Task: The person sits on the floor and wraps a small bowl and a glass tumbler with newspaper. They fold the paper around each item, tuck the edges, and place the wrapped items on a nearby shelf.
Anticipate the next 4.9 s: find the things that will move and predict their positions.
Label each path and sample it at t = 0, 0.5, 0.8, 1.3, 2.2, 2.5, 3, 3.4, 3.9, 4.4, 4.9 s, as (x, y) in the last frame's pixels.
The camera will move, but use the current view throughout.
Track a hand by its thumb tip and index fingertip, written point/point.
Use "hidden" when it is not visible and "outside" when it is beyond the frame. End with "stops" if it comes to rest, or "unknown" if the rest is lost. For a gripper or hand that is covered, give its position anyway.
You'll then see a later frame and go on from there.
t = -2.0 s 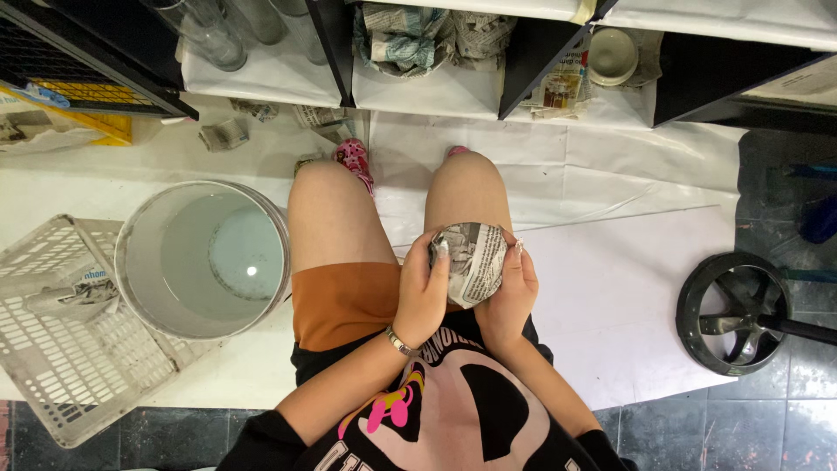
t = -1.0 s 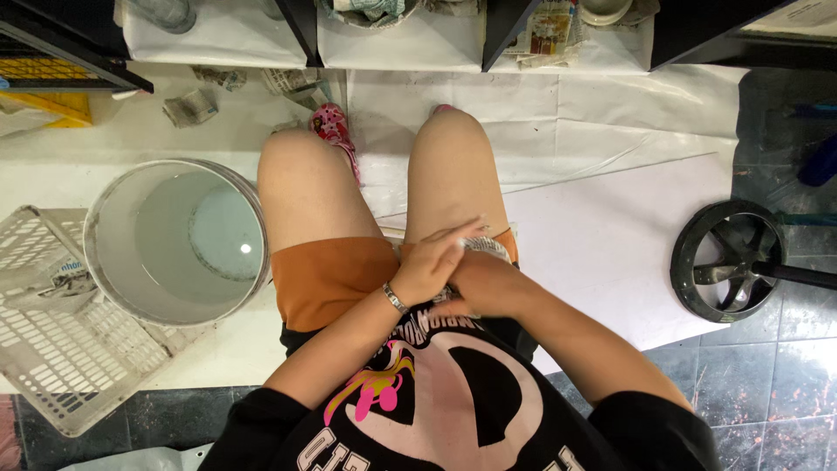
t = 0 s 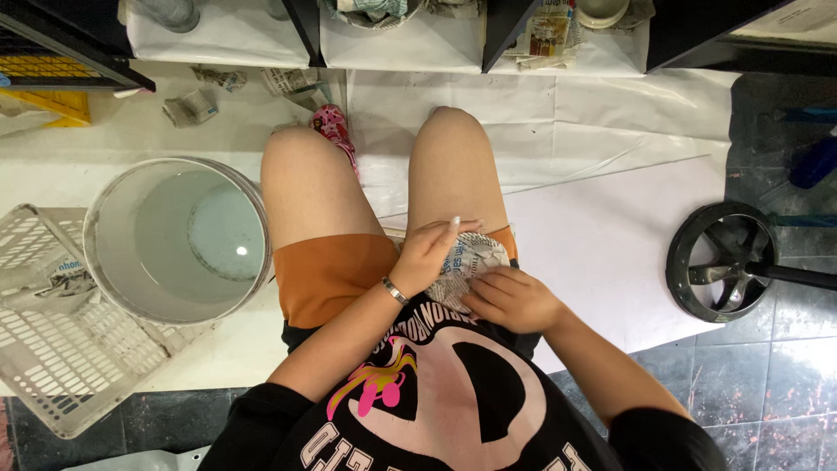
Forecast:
small bowl wrapped in newspaper: (468, 268) (462, 257) (463, 251) (464, 249) (456, 265) (432, 248) (427, 215) (415, 183) (392, 30) outside outside
left hand: (459, 223)/(477, 226) (465, 235)/(471, 218) (463, 268)/(462, 220) (445, 226)/(446, 212) (441, 231)/(453, 212) (417, 216)/(424, 195) (422, 207)/(399, 145) (385, 176)/(388, 152) (346, 53)/outside (352, 212)/(327, 174) (353, 208)/(347, 184)
right hand: (473, 312)/(468, 293) (467, 289)/(470, 284) (470, 274)/(482, 279) (458, 280)/(468, 286) (480, 242)/(471, 228) (449, 225)/(442, 213) (438, 191)/(432, 187) (441, 163)/(439, 145) outside outside outside

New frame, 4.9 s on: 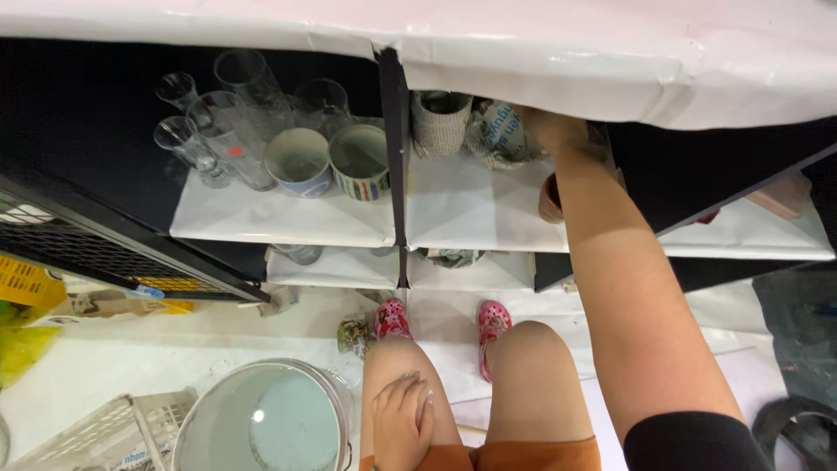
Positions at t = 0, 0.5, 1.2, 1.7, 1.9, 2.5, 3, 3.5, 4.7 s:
newspaper sheet with blue and red headlines: hidden hidden (581, 275) (576, 278) (588, 276) (593, 285) (512, 379) (521, 379) (562, 440)
left hand: (428, 403)/(424, 381) (424, 406)/(422, 384) (427, 400)/(427, 387) (428, 404)/(427, 391) (426, 403)/(426, 390) (423, 400)/(422, 387) (467, 380)/(476, 377) (510, 439)/(516, 425) outside
right hand: (513, 95)/(532, 86) (571, 181)/(582, 169) (569, 273)/(584, 281) (582, 276)/(588, 285) (606, 275)/(605, 278) (613, 319)/(611, 312) (553, 456)/(544, 444) (531, 434)/(538, 393) (499, 452)/(507, 403)

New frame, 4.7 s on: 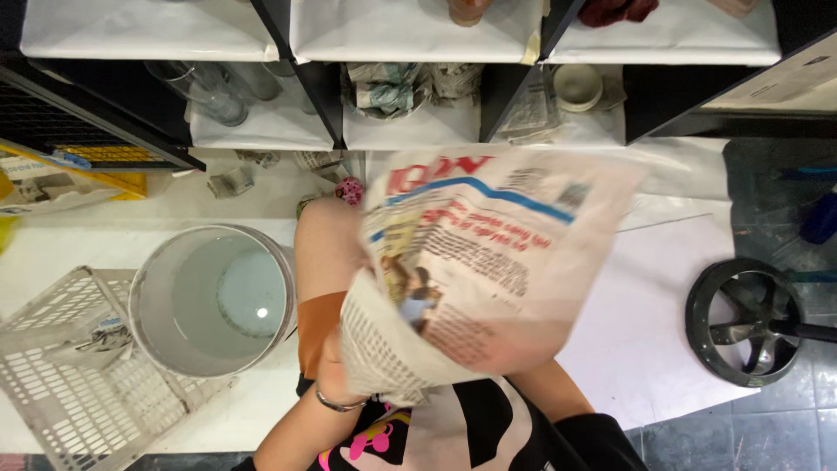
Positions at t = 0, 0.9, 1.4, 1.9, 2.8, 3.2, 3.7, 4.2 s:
newspaper sheet with blue and red headlines: (477, 268) (457, 222) (450, 209) (427, 217) (428, 216) (427, 214) (411, 202) (396, 211)
tall clear glass tumbler: (203, 90) (203, 90) (203, 90) (203, 90) (213, 102) (215, 102) (194, 132) (431, 232)
left hand: (396, 348)/(397, 332) (382, 235)/(374, 219) (364, 237)/(353, 216) outside (220, 113)/(181, 78) (226, 114)/(201, 111) (208, 162)/(189, 171) (371, 268)/(361, 268)
right hand: (421, 288)/(430, 243) (541, 295)/(560, 270) (536, 259)/(564, 232) (510, 250)/(506, 241) (505, 249)/(504, 239) (504, 249)/(502, 243) (496, 258)/(497, 240) (450, 316)/(463, 278)

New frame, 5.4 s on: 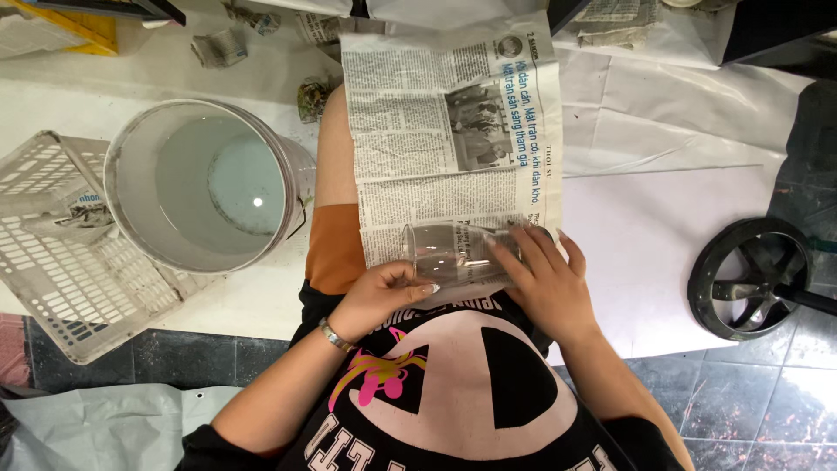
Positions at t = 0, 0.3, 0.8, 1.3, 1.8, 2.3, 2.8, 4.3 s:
newspaper sheet with blue and red headlines: (451, 150) (461, 145) (459, 147) (462, 150) (449, 160) (446, 182) (473, 190) (503, 208)
tall clear glass tumbler: (468, 254) (457, 250) (459, 256) (470, 254) (467, 234) (457, 233) hidden hidden
left hand: (430, 290)/(424, 290) (428, 302)/(400, 251) (418, 292)/(430, 255) (440, 300)/(459, 246) (439, 278)/(448, 216) (439, 281)/(438, 232) (457, 315)/(463, 257) (469, 317)/(492, 252)
right hand: (509, 288)/(495, 244) (494, 273)/(485, 228) (506, 280)/(492, 229) (501, 277)/(498, 231) (490, 294)/(482, 268) (482, 277)/(476, 229) (490, 302)/(491, 244) (529, 260)/(530, 228)

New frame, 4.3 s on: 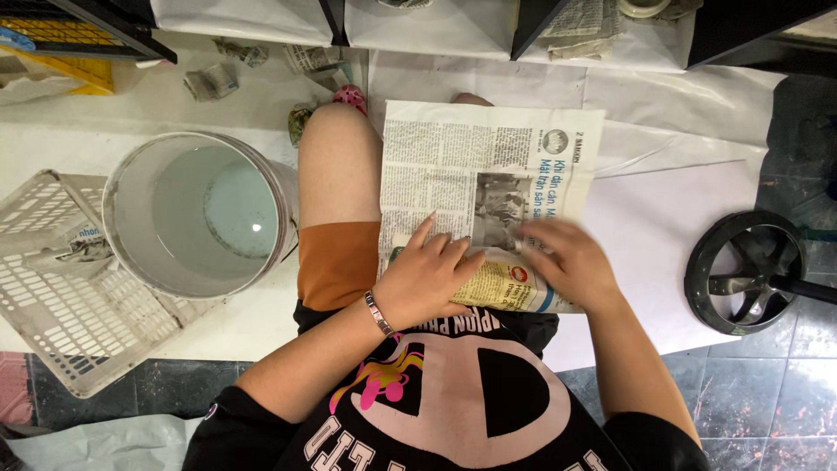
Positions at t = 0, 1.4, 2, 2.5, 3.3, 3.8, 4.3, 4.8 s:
newspaper sheet with blue and red headlines: (487, 209) (474, 217) (463, 222) (466, 216) (494, 237) (483, 238) (491, 247) (495, 242)
left hand: (463, 318)/(480, 253) (461, 309)/(459, 246) (464, 320)/(466, 252) (460, 313)/(463, 247) (469, 323)/(471, 263) (470, 316)/(474, 254) (468, 323)/(478, 258) (469, 320)/(473, 252)
right hand: (516, 257)/(514, 227) (487, 313)/(479, 250) (482, 228)/(474, 180) (491, 225)/(479, 176) (491, 325)/(495, 267) (491, 305)/(488, 253) (540, 183)/(555, 177) (571, 197)/(566, 192)

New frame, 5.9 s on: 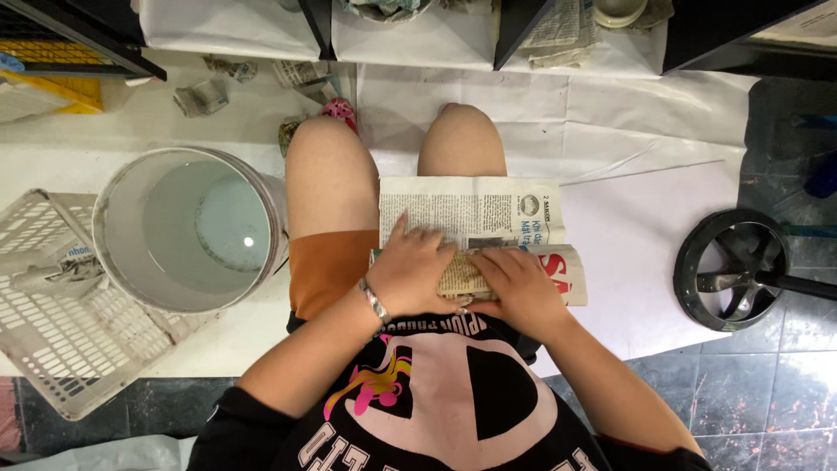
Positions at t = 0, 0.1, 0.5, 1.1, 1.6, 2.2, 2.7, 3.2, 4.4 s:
newspaper sheet with blue and red headlines: (476, 243) (472, 243) (473, 250) (479, 251) (476, 266) (471, 244) (474, 227) (459, 181) (463, 277)
left hand: (456, 313)/(455, 245) (453, 315)/(461, 241) (448, 308)/(453, 245) (447, 296)/(464, 233) (441, 297)/(461, 254) (448, 285)/(456, 217) (456, 254)/(470, 188) (491, 279)/(453, 211) (469, 324)/(437, 227)
right hand: (472, 310)/(474, 255) (476, 307)/(476, 249) (470, 311)/(477, 251) (485, 296)/(473, 241) (505, 254)/(514, 221) (478, 269)/(470, 217) (474, 257)/(486, 197) (463, 252)/(493, 202) (480, 351)/(498, 315)

